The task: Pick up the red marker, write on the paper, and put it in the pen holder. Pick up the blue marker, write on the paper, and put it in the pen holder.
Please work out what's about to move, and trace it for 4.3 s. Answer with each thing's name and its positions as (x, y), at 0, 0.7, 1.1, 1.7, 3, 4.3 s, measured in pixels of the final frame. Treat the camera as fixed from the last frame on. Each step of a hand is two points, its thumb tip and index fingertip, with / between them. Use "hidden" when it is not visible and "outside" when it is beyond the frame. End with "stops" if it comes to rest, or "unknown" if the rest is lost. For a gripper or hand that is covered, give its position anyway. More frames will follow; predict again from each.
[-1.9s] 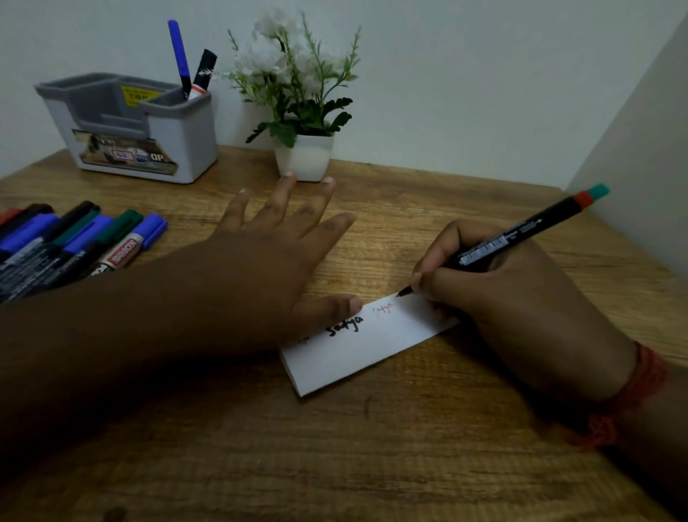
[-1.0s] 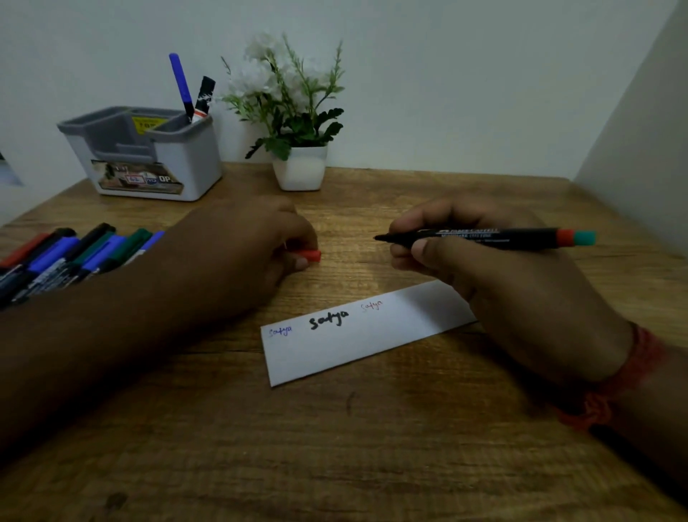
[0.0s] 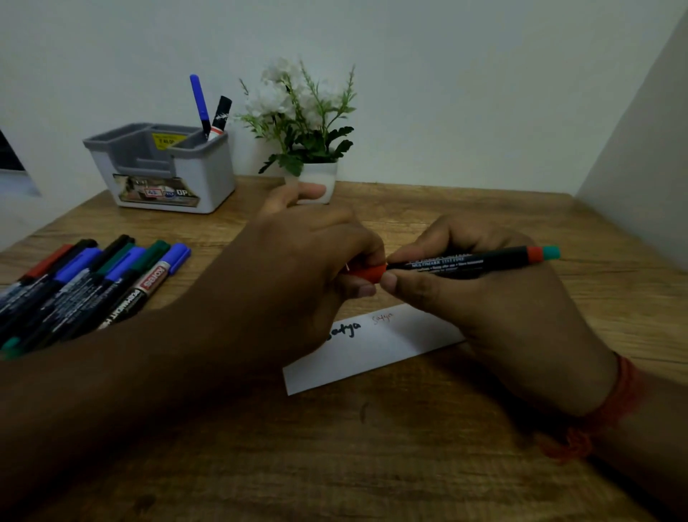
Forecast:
thin red marker with black barrel: (462, 264) (371, 161) (221, 93) (207, 121) (214, 127) (214, 127)
red marker cap: (364, 273) (360, 233) hidden hidden (217, 100) (217, 100)
thick blue Kores permanent marker: (138, 296) (138, 296) (138, 296) (138, 296) (135, 304) (392, 229)
wide blue marker cap: (175, 258) (175, 258) (175, 258) (175, 258) hidden (309, 231)
left hand: (371, 278)/(377, 267) (272, 190)/(250, 100) (181, 161)/(136, 87) (183, 161)/(136, 87) (209, 249)/(174, 253) (339, 219)/(341, 245)
right hand: (390, 278)/(394, 269) (356, 184)/(353, 197) (236, 86)/(254, 88) (216, 74)/(214, 78) (354, 275)/(324, 238) (361, 240)/(366, 226)

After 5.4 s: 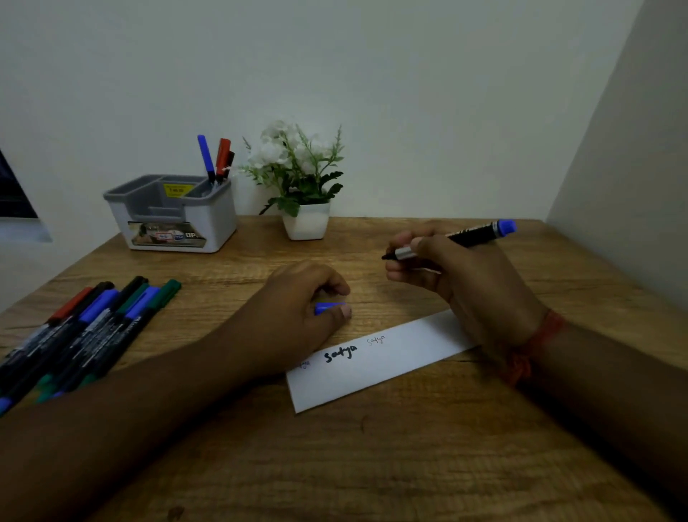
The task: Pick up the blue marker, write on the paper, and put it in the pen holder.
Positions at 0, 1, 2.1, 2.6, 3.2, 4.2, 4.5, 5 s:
thick blue Kores permanent marker: (451, 241) (461, 298) (463, 309) (465, 303) (469, 298) (474, 279) (493, 261) (471, 281)
white paper strip: (385, 356) (368, 396) (371, 374) stops
left hand: (353, 305)/(352, 288) (377, 352)/(372, 276) (372, 353)/(363, 271) (375, 353)/(363, 269) (374, 352)/(364, 267) (372, 350)/(361, 259) (359, 323)/(356, 248) (346, 312)/(351, 295)
right hand: (410, 246)/(395, 248) (399, 336)/(397, 329) (397, 352)/(400, 344) (401, 344)/(406, 339) (405, 339)/(410, 334) (417, 320)/(419, 319) (419, 297)/(424, 296) (427, 296)/(409, 277)

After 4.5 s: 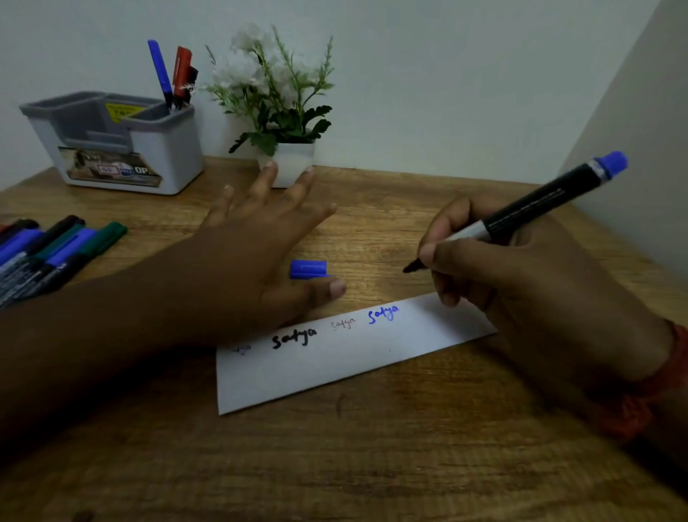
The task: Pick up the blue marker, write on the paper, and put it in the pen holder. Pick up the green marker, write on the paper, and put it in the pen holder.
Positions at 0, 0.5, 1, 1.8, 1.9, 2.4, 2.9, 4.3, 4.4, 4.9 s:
thick blue Kores permanent marker: (516, 213) (482, 240) (465, 248) (450, 251) (446, 236) (334, 138) (162, 37) (150, 98) stops
wide blue marker cap: (308, 269) (310, 266) (337, 259) (347, 256) (352, 247) (307, 200) hidden (152, 80) stops
thin green marker with black barrel: (59, 274) (59, 274) (59, 274) (59, 274) (59, 274) (59, 274) (59, 274) (59, 274) (59, 274) (258, 245)
green marker cap: (103, 239) (103, 239) (103, 239) (103, 239) (103, 239) (103, 239) (103, 239) hidden hidden (253, 171)
left hand: (342, 284)/(343, 195) (327, 271)/(334, 252) (344, 268)/(359, 239) (347, 262)/(363, 251) (357, 254)/(372, 235) (202, 141)/(180, 45) (113, 126)/(54, 39) (132, 222)/(97, 214) (143, 212)/(106, 211) (249, 109)/(263, 156)
right hand: (419, 255)/(425, 255) (427, 255)/(407, 231) (409, 260)/(401, 242) (398, 254)/(399, 252) (399, 241)/(400, 240) (313, 133)/(308, 153) (163, 10)/(172, 17) (245, 203)/(234, 178) (260, 220)/(243, 190) (343, 295)/(310, 214)

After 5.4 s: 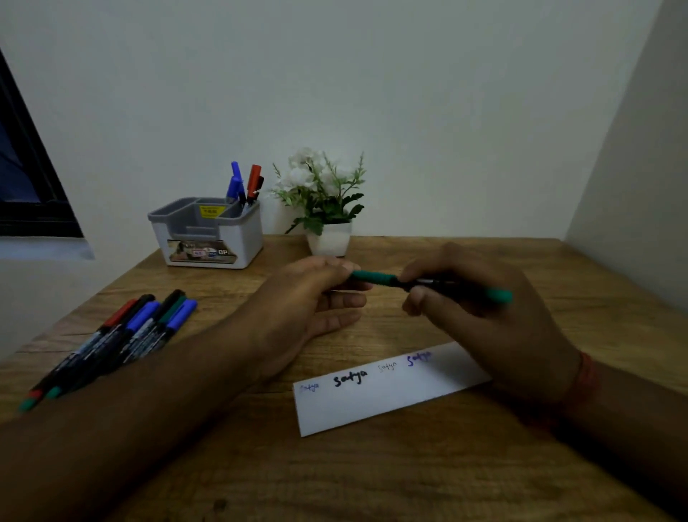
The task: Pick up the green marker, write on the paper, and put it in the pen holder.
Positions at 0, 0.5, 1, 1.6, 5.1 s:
thin green marker with black barrel: (432, 286) (452, 293) (505, 254) (509, 257) (521, 326)
green marker cap: (372, 278) (387, 303) (341, 289) (350, 327) (376, 330)
left hand: (350, 265)/(364, 268) (386, 291)/(385, 303) (345, 276)/(350, 289) (383, 323)/(376, 308) unknown
right hand: (411, 290)/(402, 279) (405, 305)/(403, 296) (457, 256)/(459, 269) (465, 254)/(439, 273) (434, 360)/(445, 359)

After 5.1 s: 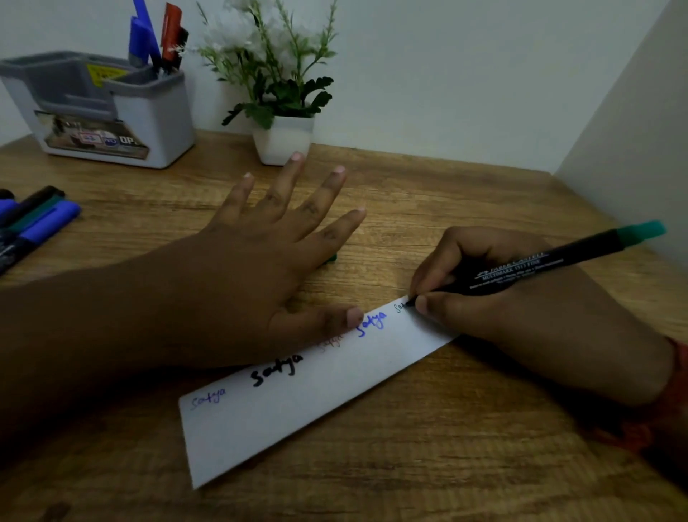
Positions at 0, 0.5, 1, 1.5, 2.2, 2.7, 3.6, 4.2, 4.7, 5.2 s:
thin green marker with black barrel: (535, 265) (538, 258) (540, 249) (598, 234) (535, 252) (514, 261) (480, 258) (435, 172) outside (128, 35)
green marker cap: (332, 258) (332, 258) (332, 258) (332, 258) (337, 251) (356, 259) (381, 261) (397, 244) (274, 155) (183, 90)
right hand: (404, 301)/(420, 301) (413, 302)/(427, 306) (428, 287)/(436, 289) (458, 242)/(474, 232) (456, 262)/(456, 243) (436, 273)/(440, 249) (407, 275)/(421, 261) (416, 174)/(398, 190) outside outside

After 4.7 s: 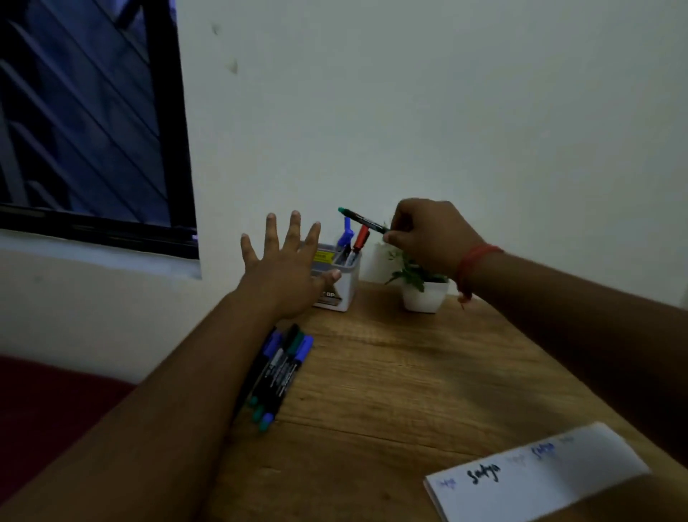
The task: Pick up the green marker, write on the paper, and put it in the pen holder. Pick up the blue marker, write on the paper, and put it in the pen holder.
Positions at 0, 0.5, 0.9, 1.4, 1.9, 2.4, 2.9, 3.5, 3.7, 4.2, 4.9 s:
thin green marker with black barrel: (372, 224) (336, 235) (329, 247) stops
green marker cap: (441, 317) (373, 270) (335, 243) stops
thin blue marker with black barrel: (285, 383) (285, 383) (285, 383) (285, 383) (324, 360) (479, 334) (575, 345) outside (651, 365) (674, 360) (685, 411)
slim blue marker cap: (304, 348) (304, 348) (304, 348) (304, 348) (345, 321) (448, 299) (497, 342) (481, 372) (476, 382) (468, 391) (468, 391)
left hand: (339, 270)/(316, 219) (330, 271)/(306, 223) (309, 268)/(292, 230) (321, 331)/(303, 331) (359, 298)/(342, 310) (428, 270)/(440, 289) (478, 327)/(478, 349) (473, 364)/(471, 369) (477, 381)/(468, 377) (517, 391)/(495, 351) (546, 439)/(515, 360)
right hand: (384, 233)/(394, 233) (355, 217)/(347, 214) (358, 216)/(344, 201) (394, 294)/(385, 277) (414, 324)/(401, 307) (475, 364)/(455, 332) (573, 344)/(568, 329) (607, 332)/(617, 335) (579, 349)/(561, 346) (576, 361)/(573, 355) (581, 417)/(580, 412)

